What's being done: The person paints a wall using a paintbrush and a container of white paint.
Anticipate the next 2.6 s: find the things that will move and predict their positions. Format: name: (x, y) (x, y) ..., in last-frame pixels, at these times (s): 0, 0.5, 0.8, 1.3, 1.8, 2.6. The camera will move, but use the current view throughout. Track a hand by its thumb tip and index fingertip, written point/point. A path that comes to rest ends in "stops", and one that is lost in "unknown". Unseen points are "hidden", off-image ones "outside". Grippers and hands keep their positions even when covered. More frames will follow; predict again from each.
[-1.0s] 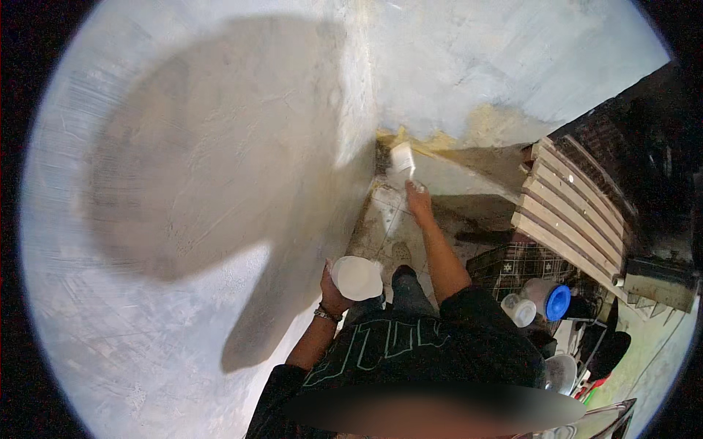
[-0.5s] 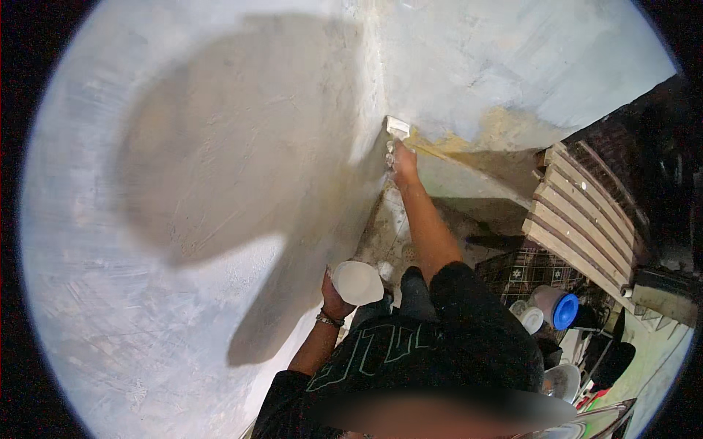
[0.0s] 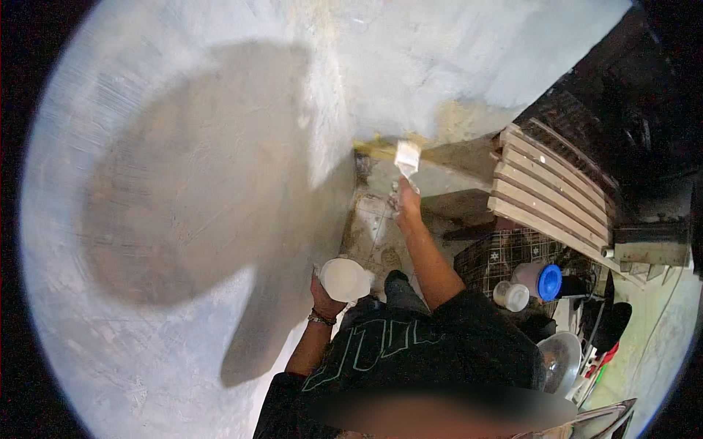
wide paintbrush with white paint: (406, 168) (466, 124) (426, 173) (436, 199) (428, 203) (429, 203)
small white plastic paint container: (344, 280) (353, 257) (360, 238) (378, 201) (399, 198) (396, 190)
left hand: (312, 265)/(343, 257) (319, 240)/(352, 234) (324, 225)/(356, 218) (346, 189)/(380, 183) (373, 176)/(405, 178) (372, 168)/(397, 171)
right hand: (401, 173)/(396, 174) (454, 140)/(451, 139) (422, 189)/(423, 191) (462, 207)/(466, 194) (447, 205)/(445, 198) (451, 226)/(449, 208)

